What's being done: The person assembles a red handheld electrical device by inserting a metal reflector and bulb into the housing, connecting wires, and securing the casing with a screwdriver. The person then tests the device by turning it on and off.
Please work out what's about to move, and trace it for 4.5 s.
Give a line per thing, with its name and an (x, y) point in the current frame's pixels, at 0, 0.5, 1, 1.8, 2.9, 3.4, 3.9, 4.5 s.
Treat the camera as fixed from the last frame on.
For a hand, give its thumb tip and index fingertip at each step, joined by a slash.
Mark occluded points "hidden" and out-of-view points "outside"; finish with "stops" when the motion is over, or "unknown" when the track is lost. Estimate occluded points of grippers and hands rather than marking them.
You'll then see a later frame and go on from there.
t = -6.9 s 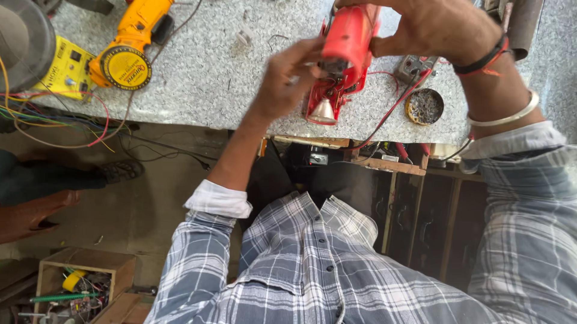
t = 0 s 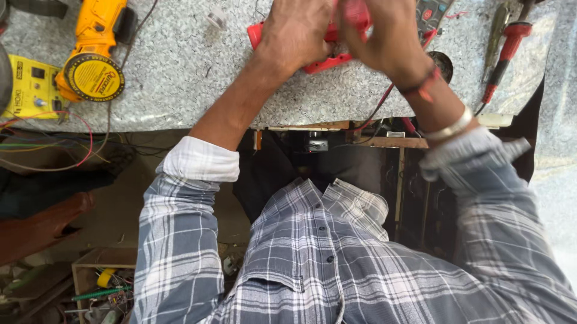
red torch housing with battery and reflector: (323, 56) (330, 53) (330, 54) (333, 56) (302, 27) (287, 25) (311, 43) (313, 71)
red torch casing cover: (332, 22) (332, 24) (332, 26) (331, 32) (286, 22) (271, 15) (298, 30) (321, 40)
left hand: (324, 42)/(323, 11) (330, 42)/(320, 20) (331, 44)/(318, 20) (354, 22)/(344, 3) (345, 15)/(335, 20) (332, 4)/(325, 12) outside/(323, 9) (313, 76)/(336, 16)

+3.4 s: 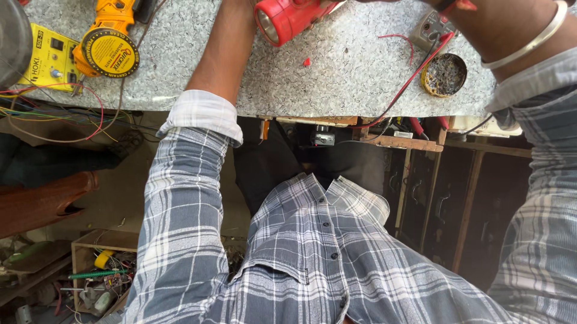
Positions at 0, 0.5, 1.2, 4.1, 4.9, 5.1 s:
red torch housing with battery and reflector: (302, 20) (324, 39) (324, 66) (328, 41) (328, 60) (325, 68)
red torch casing cover: (287, 9) (312, 26) (334, 37) (310, 19) (324, 34) (323, 42)
left hand: (348, 2)/(340, 11) outside/(338, 7) (324, 72)/(351, 15) (321, 66)/(319, 63) (326, 58)/(325, 9) (312, 55)/(321, 16)

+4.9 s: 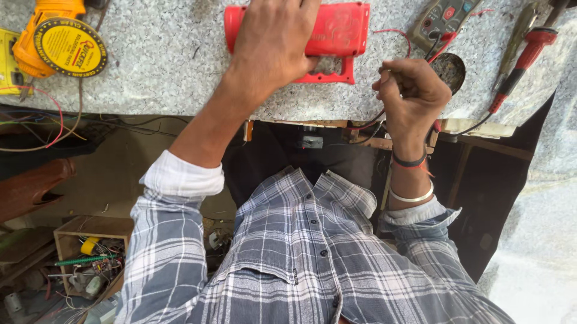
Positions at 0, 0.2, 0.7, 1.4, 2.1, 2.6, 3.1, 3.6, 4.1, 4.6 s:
red torch housing with battery and reflector: (316, 59) (313, 70) (314, 68) (319, 53) (322, 48) (316, 38) (304, 46) (311, 37) (321, 34) (323, 27)
red torch casing cover: (311, 31) (310, 42) (310, 41) (312, 28) (313, 26) (306, 16) (297, 21) (301, 11) (310, 12) (309, 6)
screwdriver with translucent handle: (514, 43) (514, 43) (514, 43) (514, 43) (514, 43) (514, 43) (500, 68) (497, 28) (414, 42) (378, 64)
left hand: (313, 54)/(313, 1) (299, 51)/(309, 11) (295, 50)/(308, 11) (297, 46)/(299, 4) (300, 38)/outside (314, 41)/outside (316, 43)/outside (319, 41)/outside (300, 24)/outside (320, 23)/outside
right hand: (386, 74)/(386, 65) (387, 73)/(385, 63) (384, 72)/(385, 66) (370, 75)/(375, 69) (338, 77)/(344, 61) (354, 89)/(355, 69) (491, 80)/(495, 79) (500, 43)/(506, 44) (395, 49)/(503, 14) (358, 59)/(437, 51)

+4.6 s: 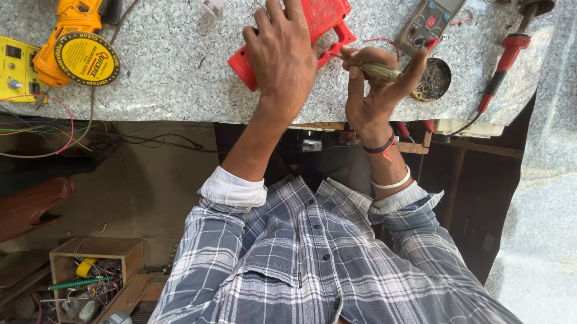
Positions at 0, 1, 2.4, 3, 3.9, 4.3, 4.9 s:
red torch housing with battery and reflector: (319, 41) (322, 41) (327, 30) stops
screwdriver with translucent handle: (371, 69) (367, 65) (382, 38) (378, 36) (370, 34) (366, 36) (365, 33)
left hand: (316, 39)/outside (310, 43)/(285, 0) (325, 40)/outside (327, 40)/outside (328, 38)/outside (327, 39)/outside (327, 38)/outside
right hand: (353, 67)/(424, 52) (343, 57)/(398, 24) (365, 37)/outside (370, 44)/(391, 36) (360, 44)/(378, 30) (355, 46)/(375, 34) (354, 43)/(376, 31)

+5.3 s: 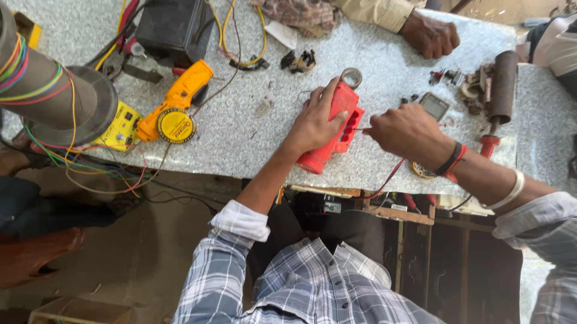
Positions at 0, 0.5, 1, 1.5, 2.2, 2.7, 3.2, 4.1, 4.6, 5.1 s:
left hand: (346, 114)/(333, 76) (346, 107)/(340, 81) (347, 105)/(339, 83) (343, 107)/(334, 86) (346, 104)/(338, 83) (350, 103)/(341, 82) (345, 105)/(336, 84) (344, 104)/(334, 83) (339, 107)/(330, 88) (341, 107)/(331, 87)
right hand: (366, 137)/(385, 132) (368, 138)/(385, 131) (367, 140)/(378, 127) (368, 139)/(380, 129) (376, 136)/(372, 123) (384, 137)/(381, 123) (386, 137)/(376, 124) (370, 135)/(379, 127) (366, 137)/(375, 133) (369, 133)/(377, 130)

